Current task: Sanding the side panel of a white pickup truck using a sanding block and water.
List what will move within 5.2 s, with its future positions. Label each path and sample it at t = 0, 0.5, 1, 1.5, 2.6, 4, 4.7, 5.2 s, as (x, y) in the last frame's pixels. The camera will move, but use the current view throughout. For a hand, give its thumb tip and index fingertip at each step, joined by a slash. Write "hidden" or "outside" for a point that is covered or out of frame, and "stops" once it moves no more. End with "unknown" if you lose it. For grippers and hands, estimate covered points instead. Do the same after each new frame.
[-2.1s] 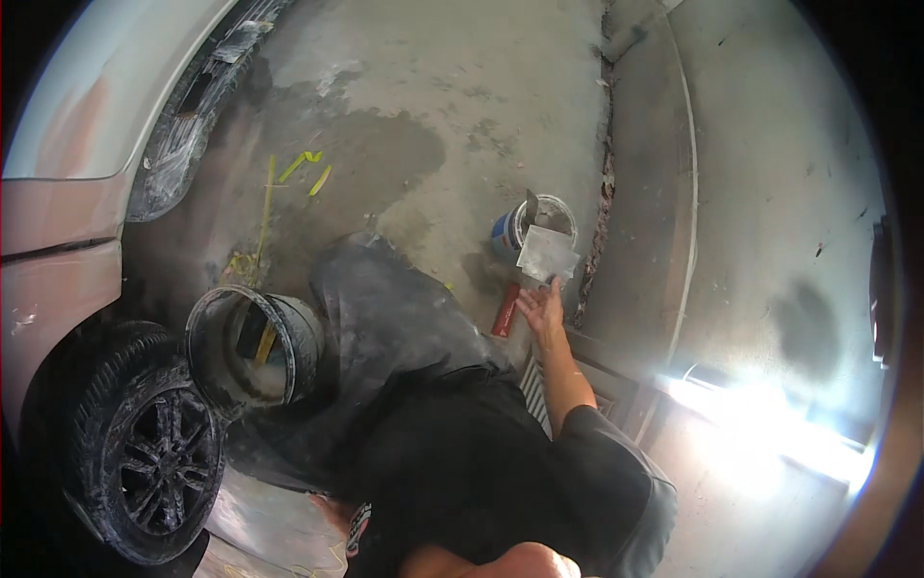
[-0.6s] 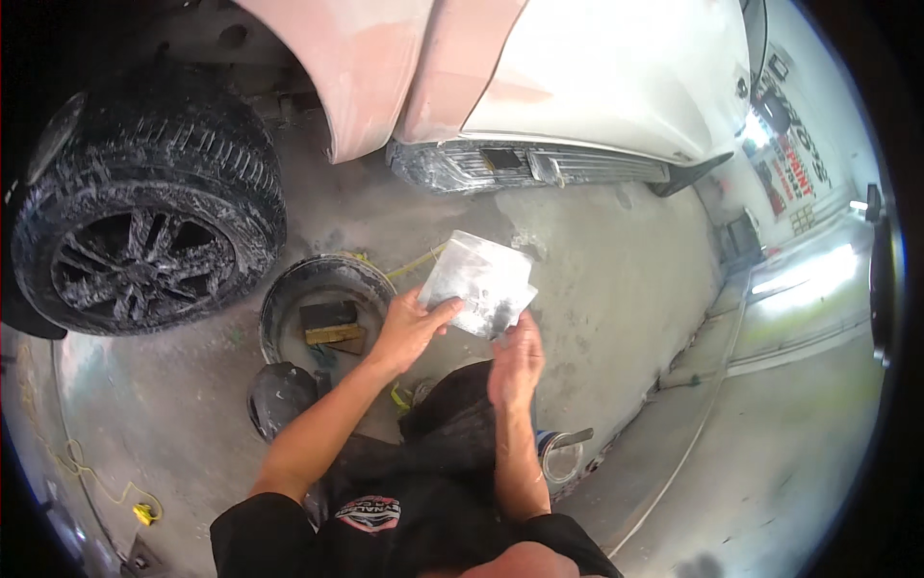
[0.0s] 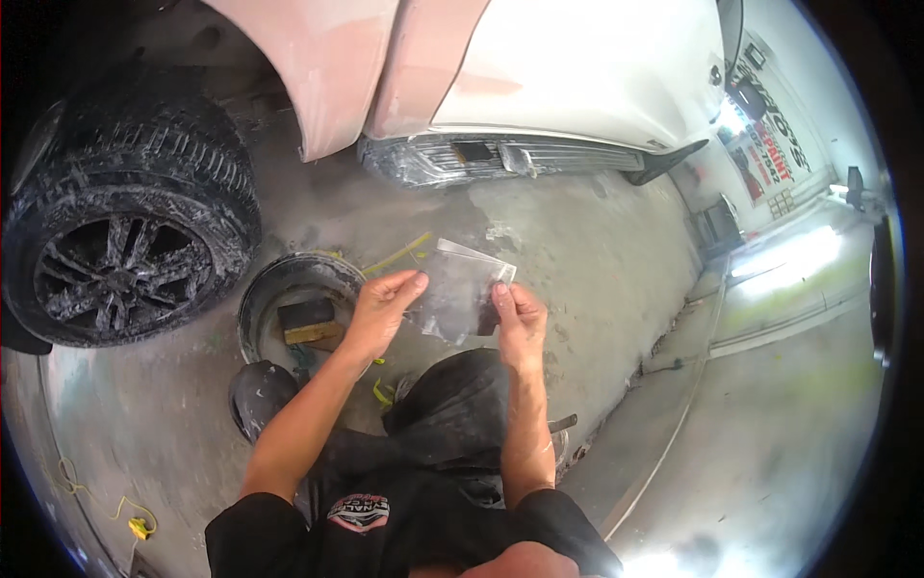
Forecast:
metal filler spreader: (459, 293) (450, 300) (439, 298) (371, 279) (474, 314) (497, 335) (481, 289) hidden
metal filler spreader: (471, 285) (462, 289) (448, 289) (461, 295) (495, 278) (482, 280) (454, 317) (448, 311)
left hand: (425, 281)/(431, 280) (413, 278)/(426, 276) (408, 269)/(414, 268) (345, 247)/(361, 258) (443, 303)/(440, 298) (484, 340)/(499, 322) (475, 292)/(464, 283) (424, 295)/(434, 311)
right hand: (495, 287)/(485, 295) (494, 278)/(473, 278) (476, 285)/(459, 295) (496, 288)/(475, 283) (496, 283)/(489, 286) (498, 269)/(470, 254) (488, 315)/(458, 288) (477, 340)/(483, 337)

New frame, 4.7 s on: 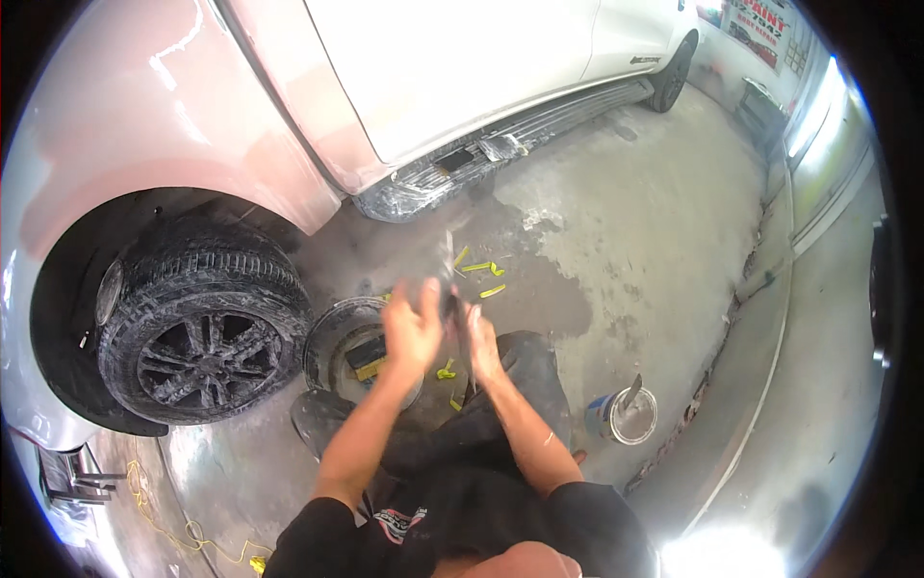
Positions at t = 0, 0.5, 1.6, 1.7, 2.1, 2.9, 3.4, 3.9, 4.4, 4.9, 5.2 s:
metal filler spreader: (445, 277) hidden (398, 312) (396, 312) (387, 318) (401, 345) (395, 365) (412, 350) (412, 336) (396, 326) (384, 318)
metal filler spreader: (456, 311) (415, 305) (378, 352) (380, 351) (371, 350) (422, 336) (435, 359) (447, 380) (410, 380) (406, 359) (403, 347)
left hand: (434, 281)/(431, 278) (416, 300)/(426, 310) (400, 320)/(417, 318) (388, 312)/(410, 303) (334, 335)/(393, 295) (393, 367)/(403, 307) (398, 403)/(387, 304) (412, 383)/(386, 301) (379, 341)/(391, 329) (371, 331)/(402, 307) (368, 322)/(390, 294)
right hand: (480, 298)/(458, 284) (455, 323)/(454, 318) (408, 368)/(380, 334) (406, 364)/(385, 330) (396, 367)/(382, 329) (422, 337)/(415, 309) (457, 363)/(430, 347) (436, 362)/(432, 357) (429, 387)/(413, 368) (418, 368)/(412, 342) (414, 371)/(408, 343)

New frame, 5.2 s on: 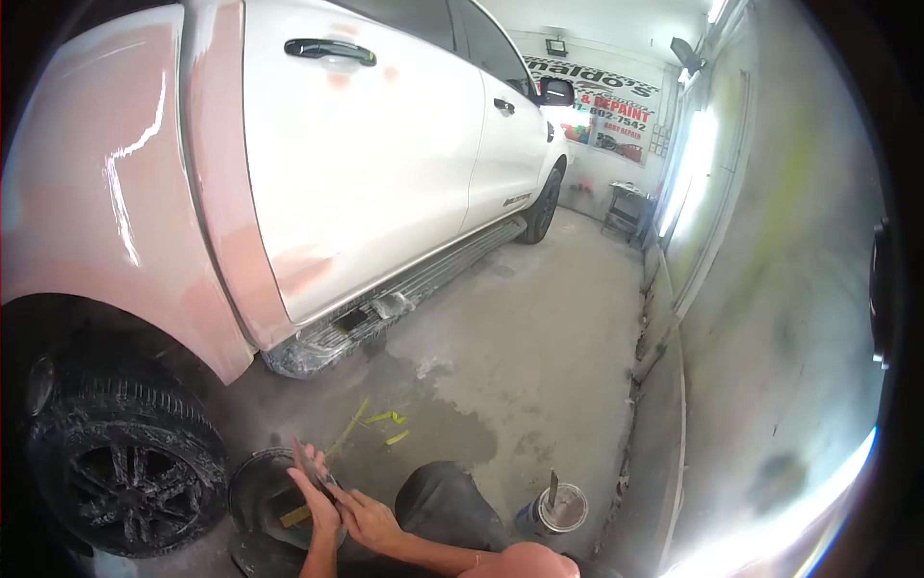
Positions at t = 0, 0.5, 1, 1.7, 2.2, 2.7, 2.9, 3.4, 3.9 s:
metal filler spreader: (305, 462) (320, 452) (323, 442) (314, 450) (325, 464) (328, 456) (296, 515) outside (250, 553)
metal filler spreader: (328, 486) hidden hidden (391, 476) (411, 463) (335, 480) (420, 431) (509, 513) (450, 455)
left hand: (291, 465)/(307, 442) (293, 454)/(318, 434) (311, 446)/(331, 430) (316, 457)/(314, 449) (320, 451)/(323, 447) (323, 476)/(344, 482) (290, 494)/(278, 493) outside (240, 538)/(213, 532)
right hand: (341, 506)/(332, 481) (345, 492)/(335, 467) (352, 485)/(343, 466) (397, 462)/(392, 462) (402, 473)/(403, 467) (375, 476)/(366, 466) (425, 426)/(422, 424) (505, 466)/(508, 471) (464, 463)/(466, 456)

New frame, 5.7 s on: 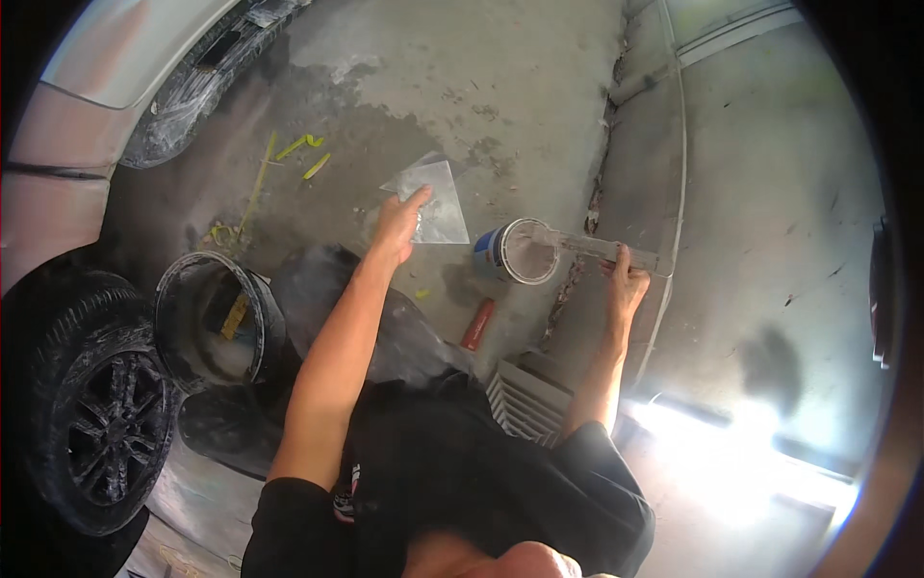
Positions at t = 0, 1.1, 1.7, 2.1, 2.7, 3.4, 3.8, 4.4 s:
metal filler spreader: (435, 205) (430, 210) (413, 191) (364, 172) (430, 184) (301, 219) (261, 233) (429, 188)
metal filler spreader: (413, 175) (399, 180) (385, 148) (333, 121) (406, 144) (307, 190) (293, 162) (432, 141)
long flat metal stirring stick: (599, 249) (634, 244) (643, 242) (637, 236) (633, 240) (636, 239) (640, 241) (631, 245)
left hand: (429, 184)/(430, 188) (419, 184)/(426, 194) (397, 166)/(402, 186) (349, 147)/(356, 174) (411, 159)/(422, 174) (297, 238)/(294, 221) (241, 224)/(251, 233) (405, 163)/(417, 173)
right hand: (616, 243)/(602, 256) (682, 256)/(670, 246) (707, 265)/(693, 252) (695, 253)/(680, 241) (705, 267)/(689, 252) (702, 262)/(684, 248) (701, 261)/(686, 249) (695, 262)/(677, 248)

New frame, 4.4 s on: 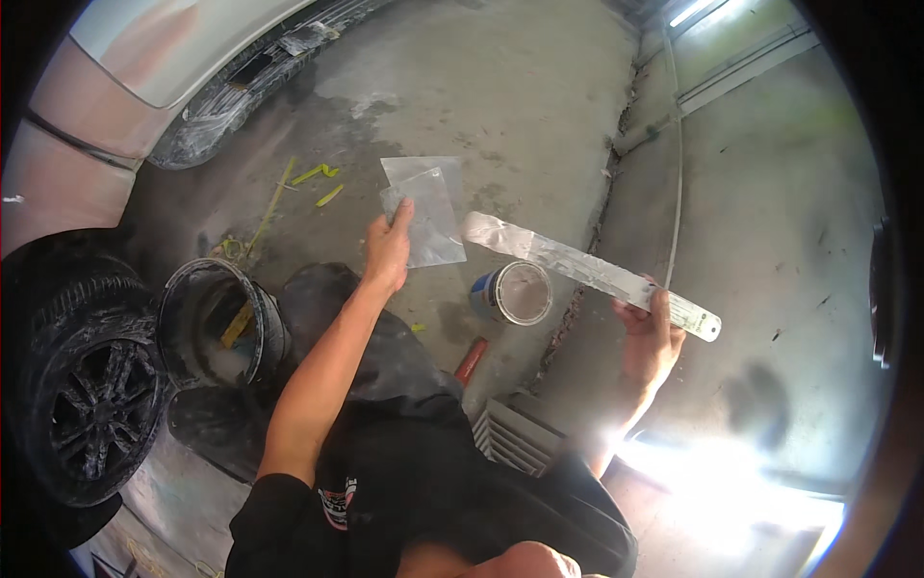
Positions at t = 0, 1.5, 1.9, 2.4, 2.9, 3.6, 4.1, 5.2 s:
metal filler spreader: (424, 221) (211, 310) (194, 347) (205, 230) (197, 224) (170, 265) (176, 268) (192, 268)
metal filler spreader: (430, 179) (213, 247) (193, 297) (216, 190) (198, 181) (164, 209) (174, 209) (174, 214)
long flat metal stirring stick: (595, 272) hidden (550, 272) (550, 272) (550, 272) (550, 272) (550, 272) hidden
red hardener tube: hidden (480, 370) (466, 353) (462, 272) (244, 145) (254, 222) (271, 246) (233, 289)
left hand: (405, 197)/(415, 207) (192, 298)/(201, 286) (175, 345)/(184, 330) (181, 229)/(193, 219) (173, 223)/(186, 214) (144, 261)/(158, 250) (147, 264)/(161, 253) (172, 250)/(191, 250)
right hand: (663, 291)/(649, 280) (496, 350)/(482, 374) (451, 343)/(462, 341) (467, 250)/(472, 255) (268, 134)/(271, 137) (228, 207)/(228, 215) (228, 224)/(225, 232) (238, 263)/(245, 277)

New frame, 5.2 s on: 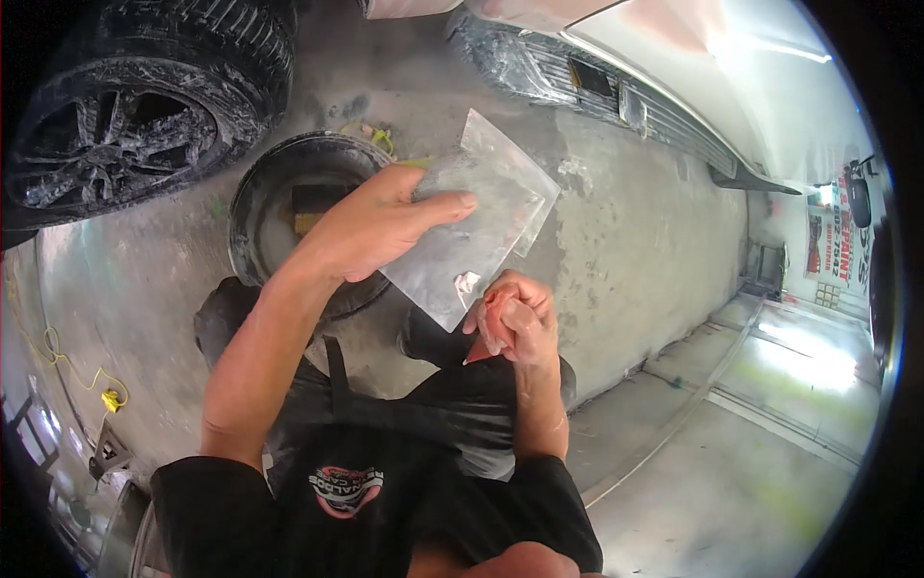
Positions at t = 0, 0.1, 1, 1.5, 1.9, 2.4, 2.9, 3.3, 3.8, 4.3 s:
metal filler spreader: (459, 240) (459, 241) (459, 236) (468, 245) (468, 245) (469, 245) (471, 241) (467, 241) (463, 219) (477, 235)
metal filler spreader: (511, 171) (510, 171) (521, 170) (537, 181) (532, 175) (533, 174) (532, 169) (528, 168) (523, 144) (530, 165)
red hardener tube: (488, 327) (486, 327) (492, 315) (501, 327) (496, 326) (495, 325) (497, 322) (494, 321) (510, 304) (490, 301)
left hand: (471, 203)/(465, 210) (473, 203)/(467, 211) (472, 210)/(466, 216) (477, 204)/(481, 206) (478, 208)/(480, 213) (482, 212)/(483, 212) (478, 205)/(484, 208) (480, 207)/(485, 209) (467, 184)/(465, 186) (479, 212)/(474, 212)
right hand: (501, 296)/(485, 305) (498, 297)/(486, 309) (496, 282)/(482, 295) (509, 294)/(494, 303) (500, 295)/(485, 301) (500, 288)/(489, 306) (506, 289)/(490, 299) (499, 289)/(488, 303) (515, 270)/(498, 280) (494, 288)/(482, 295)

